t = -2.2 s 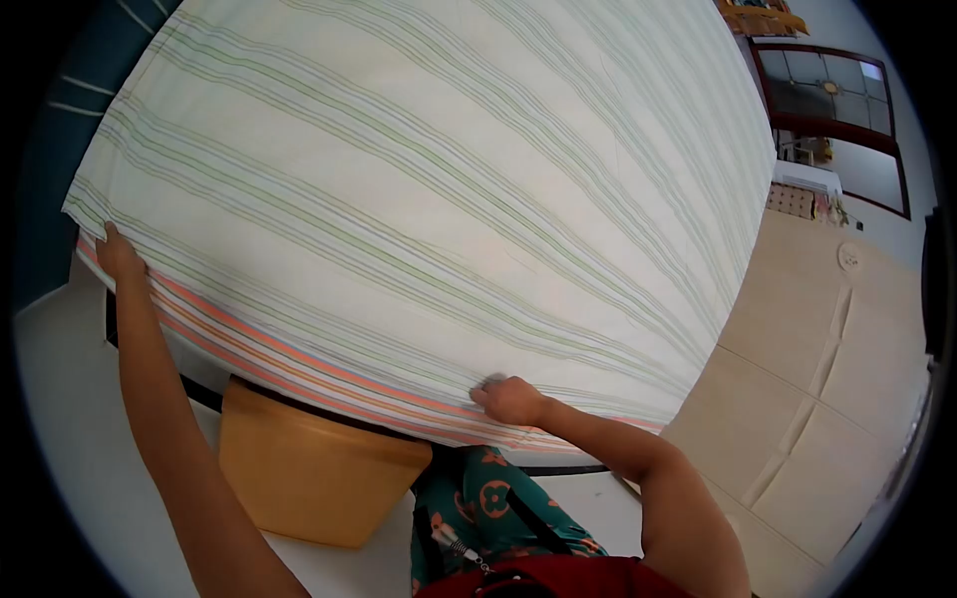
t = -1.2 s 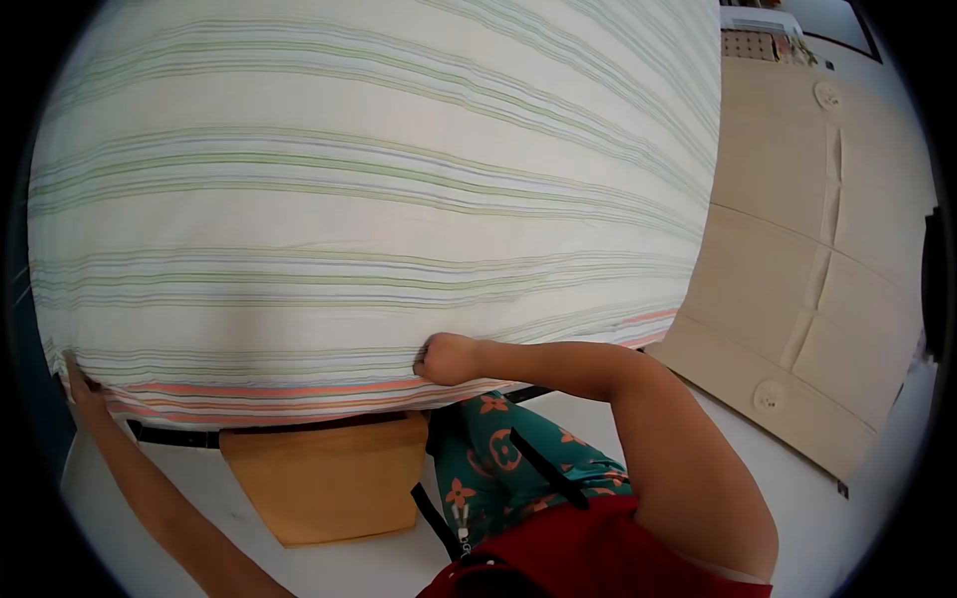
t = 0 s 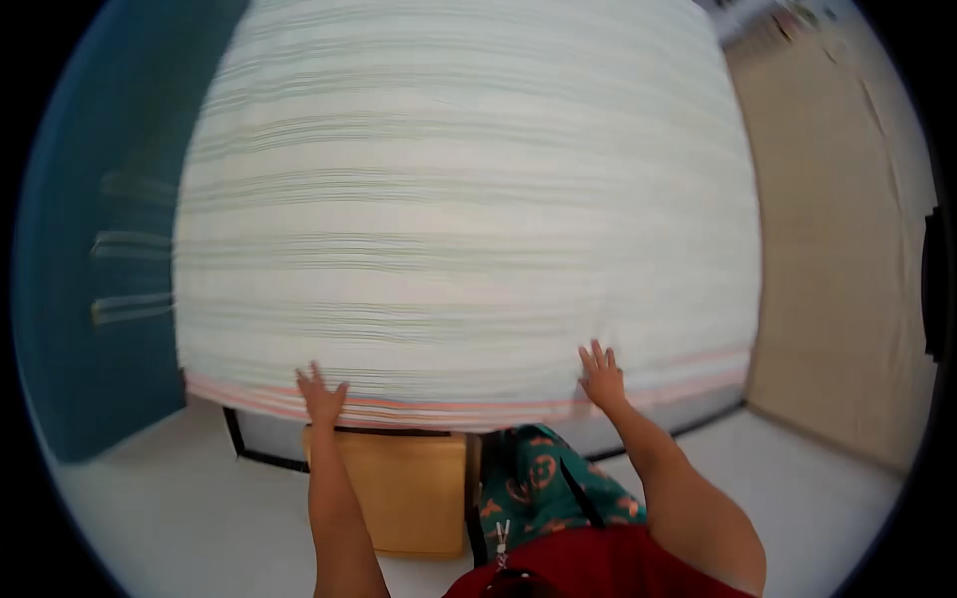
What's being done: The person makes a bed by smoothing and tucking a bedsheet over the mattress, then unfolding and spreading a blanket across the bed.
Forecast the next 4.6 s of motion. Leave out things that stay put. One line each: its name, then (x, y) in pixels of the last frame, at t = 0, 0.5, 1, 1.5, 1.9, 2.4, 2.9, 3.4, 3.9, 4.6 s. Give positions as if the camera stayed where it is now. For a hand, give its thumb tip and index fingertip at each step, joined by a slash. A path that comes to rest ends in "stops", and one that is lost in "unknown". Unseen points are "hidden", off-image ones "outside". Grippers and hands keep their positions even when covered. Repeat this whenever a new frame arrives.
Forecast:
white sheet with green stripes: (464, 157) (542, 247) (596, 205) (618, 195) (618, 189) (600, 202) (545, 184) (524, 162) stops
left hand: (345, 386)/(311, 361) (422, 393)/(418, 393) (489, 380)/(493, 384) (518, 386)/(512, 391) (517, 394)/(520, 399) (550, 380)/(528, 370) (588, 445)/(578, 430) (534, 461)/(523, 441) (672, 449)/(667, 435) (755, 392)/(749, 381)
right hand: (581, 379)/(578, 348) (579, 395)/(593, 362) (686, 370)/(679, 364) (718, 354)/(715, 357) (729, 361)/(725, 367) (728, 341)/(740, 329) (680, 408)/(679, 401) (668, 486)/(666, 476) (725, 482)/(724, 474) (765, 452)/(763, 447)

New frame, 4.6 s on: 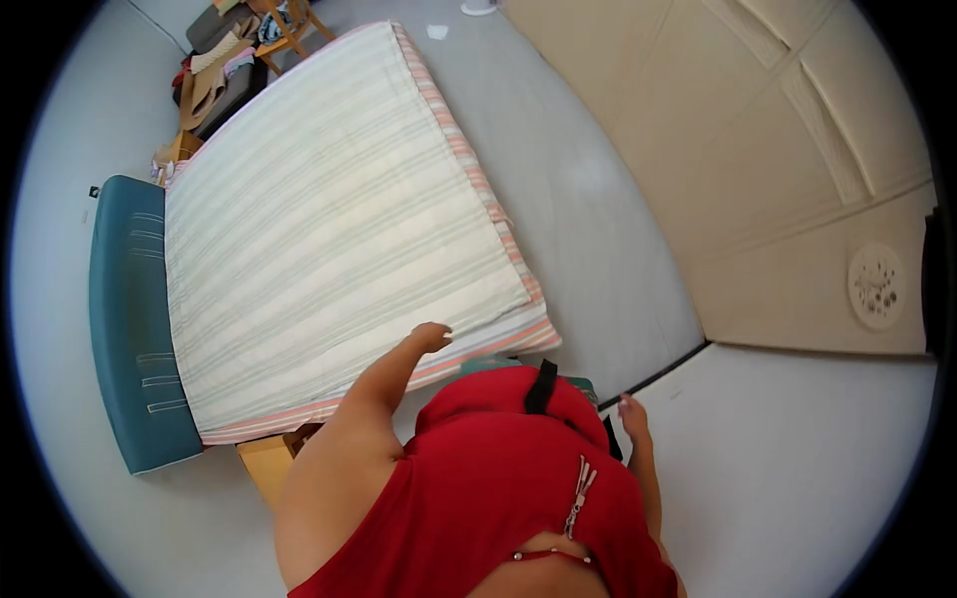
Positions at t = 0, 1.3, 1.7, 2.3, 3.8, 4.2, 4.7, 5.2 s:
white sheet with green stripes: (321, 232) (319, 133) (293, 233) stops
left hand: (450, 343)/(449, 332) (508, 162)/(500, 166) unknown
right hand: (620, 404)/(621, 396) (635, 15)/(629, 11) unknown

